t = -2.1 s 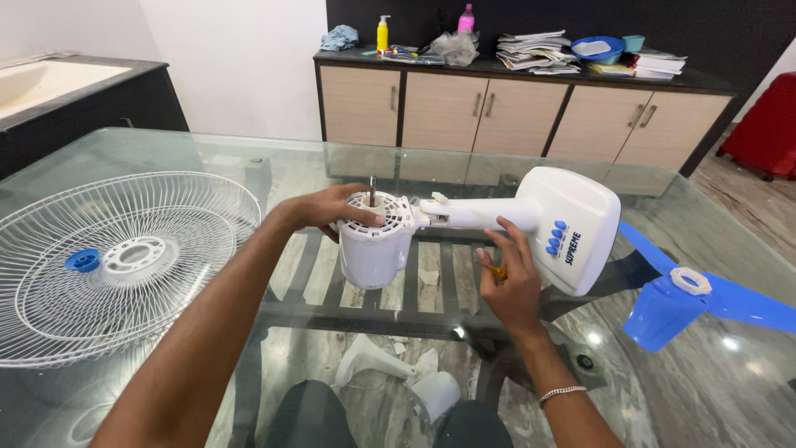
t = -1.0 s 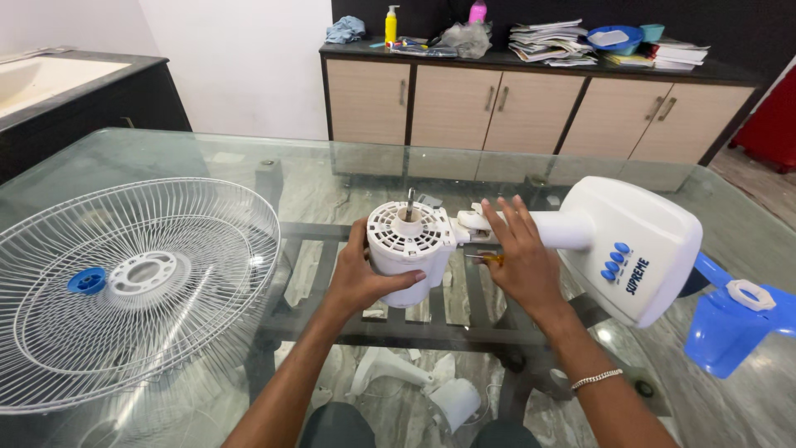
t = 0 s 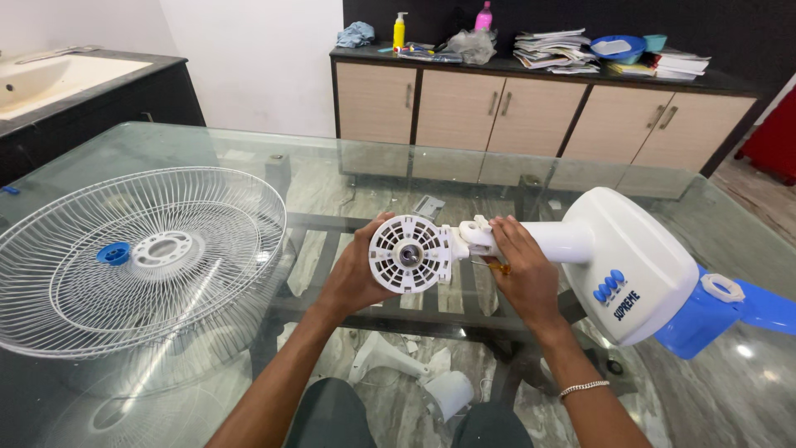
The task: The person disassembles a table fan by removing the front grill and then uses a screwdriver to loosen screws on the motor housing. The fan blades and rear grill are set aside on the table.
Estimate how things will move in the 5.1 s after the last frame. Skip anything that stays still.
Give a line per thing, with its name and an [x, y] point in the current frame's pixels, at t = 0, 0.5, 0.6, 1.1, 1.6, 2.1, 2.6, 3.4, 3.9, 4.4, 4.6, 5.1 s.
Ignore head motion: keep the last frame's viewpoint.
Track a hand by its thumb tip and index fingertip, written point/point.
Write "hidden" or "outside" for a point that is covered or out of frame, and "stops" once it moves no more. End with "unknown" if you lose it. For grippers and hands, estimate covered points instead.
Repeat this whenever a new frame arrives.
small yellow screwdriver: [496, 264] [495, 259] [498, 260] [494, 258] [494, 272] [481, 284] [471, 266] [466, 239] [468, 238] [472, 203] [464, 213] [469, 213]
left hand: [415, 288]/[385, 215] [406, 275]/[393, 222] [402, 272]/[393, 224] [387, 263]/[397, 222] [376, 244]/[376, 224] [414, 291]/[393, 219] [425, 289]/[409, 233] [428, 251]/[406, 213] [430, 263]/[401, 207] [426, 259]/[408, 213] [427, 258]/[405, 214] [421, 268]/[406, 215]
right hand: [485, 259]/[491, 222] [488, 255]/[488, 219] [490, 256]/[489, 220] [503, 258]/[495, 224] [482, 258]/[487, 243] [464, 267]/[467, 253] [470, 274]/[470, 258] [466, 251]/[466, 230] [468, 251]/[468, 230] [476, 222]/[484, 206] [470, 214]/[472, 206] [478, 217]/[478, 205]

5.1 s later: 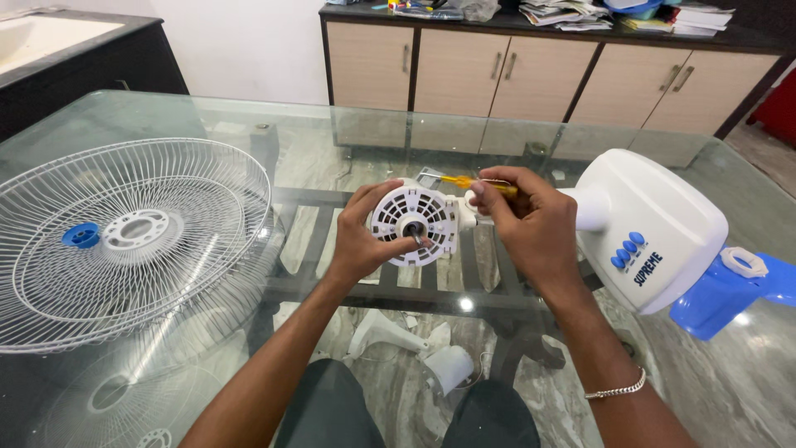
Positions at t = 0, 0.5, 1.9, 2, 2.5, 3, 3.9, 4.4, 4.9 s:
small yellow screwdriver: [470, 183] [461, 192] [453, 214] [453, 214] [453, 222] [448, 233] [437, 222] [444, 233] [434, 222]
right hand: [481, 187]/[480, 174] [462, 199]/[468, 179] [452, 220]/[453, 202] [452, 221]/[453, 203] [443, 225]/[446, 217] [434, 228]/[443, 223] [438, 232]/[445, 219] [435, 232]/[446, 239] [437, 237]/[446, 226]

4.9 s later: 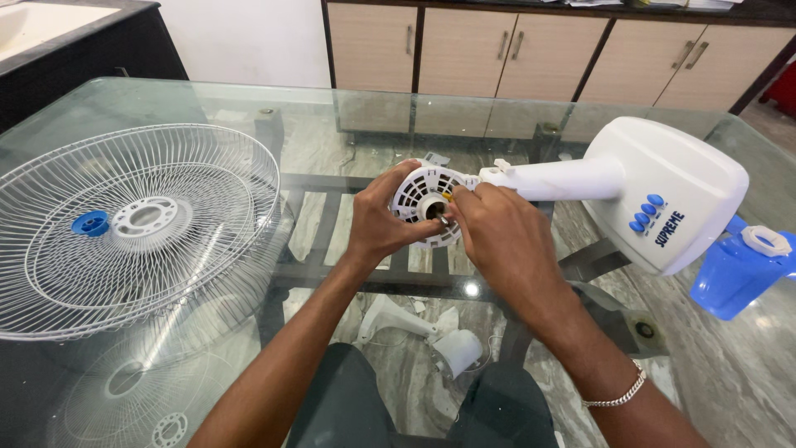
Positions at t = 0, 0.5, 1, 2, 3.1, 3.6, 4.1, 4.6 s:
small yellow screwdriver: [449, 197] [451, 197] [467, 204] [457, 205] [483, 195] [473, 200] stops
right hand: [452, 212]/[461, 201] [467, 214]/[461, 199] [459, 206]/[464, 198] [447, 209]/[453, 195] [472, 192]/[469, 195] [462, 202]/[464, 194] [458, 205]/[463, 190] [458, 209]/[464, 189]

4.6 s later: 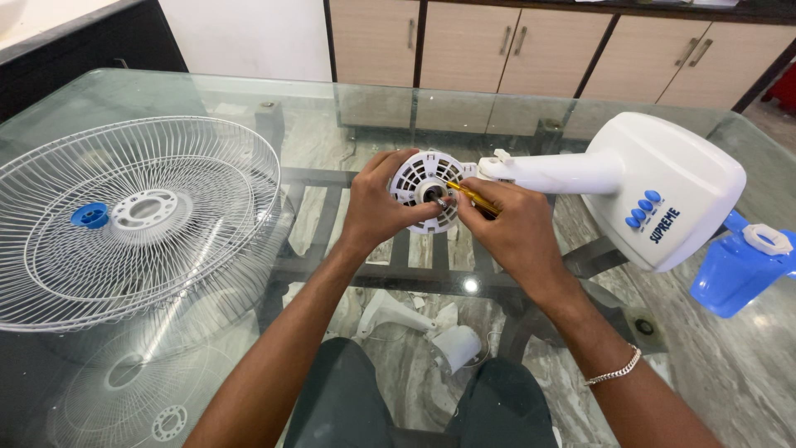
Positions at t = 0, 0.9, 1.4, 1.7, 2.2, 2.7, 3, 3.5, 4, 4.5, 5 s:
small yellow screwdriver: [469, 194] [470, 190] [471, 188] [484, 185] [475, 194] [472, 195] [466, 188] [456, 176] [463, 183] [462, 189] [465, 195]
right hand: [458, 201]/[465, 181] [478, 184]/[456, 174] [466, 194]/[464, 174] [471, 189]/[479, 178] [462, 188]/[464, 186] [455, 188]/[456, 180] [449, 201]/[454, 191] [458, 186]/[456, 173] [471, 186]/[467, 188] [465, 188]/[463, 189] [459, 194]/[460, 185]

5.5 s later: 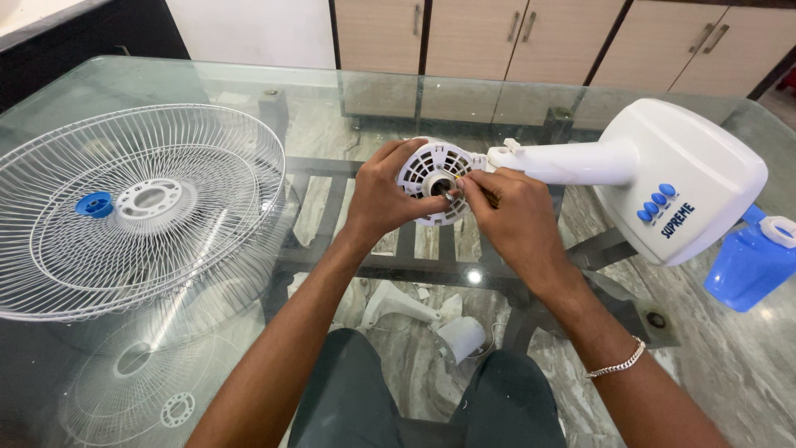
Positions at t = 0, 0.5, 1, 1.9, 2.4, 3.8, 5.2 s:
small yellow screwdriver: [475, 185] [455, 177] [461, 173] [474, 180] [470, 179] [480, 183] [477, 167]
right hand: [464, 184]/[465, 175] [459, 193]/[463, 182] [461, 186]/[465, 170] [469, 180]/[471, 171] [474, 192]/[470, 173] [468, 177]/[468, 175] [476, 169]/[480, 161]

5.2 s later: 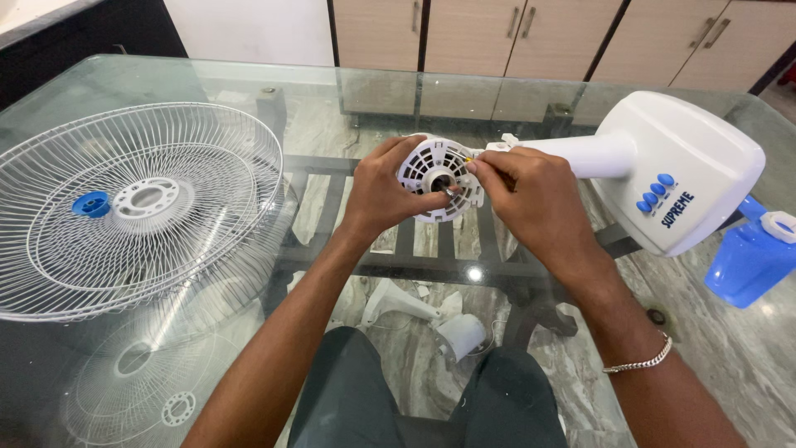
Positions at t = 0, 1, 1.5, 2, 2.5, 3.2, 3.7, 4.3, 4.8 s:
small yellow screwdriver: [474, 163] [461, 176] [471, 164] [479, 187] [479, 184] [448, 189] [455, 180] [471, 183] [470, 183]
right hand: [473, 165]/[477, 157] [459, 189]/[469, 183] [470, 172]/[475, 161] [463, 177]/[465, 177] [462, 176]/[465, 179] [451, 189]/[463, 192] [466, 193]/[463, 173] [461, 179]/[462, 174] [462, 184]/[463, 174]

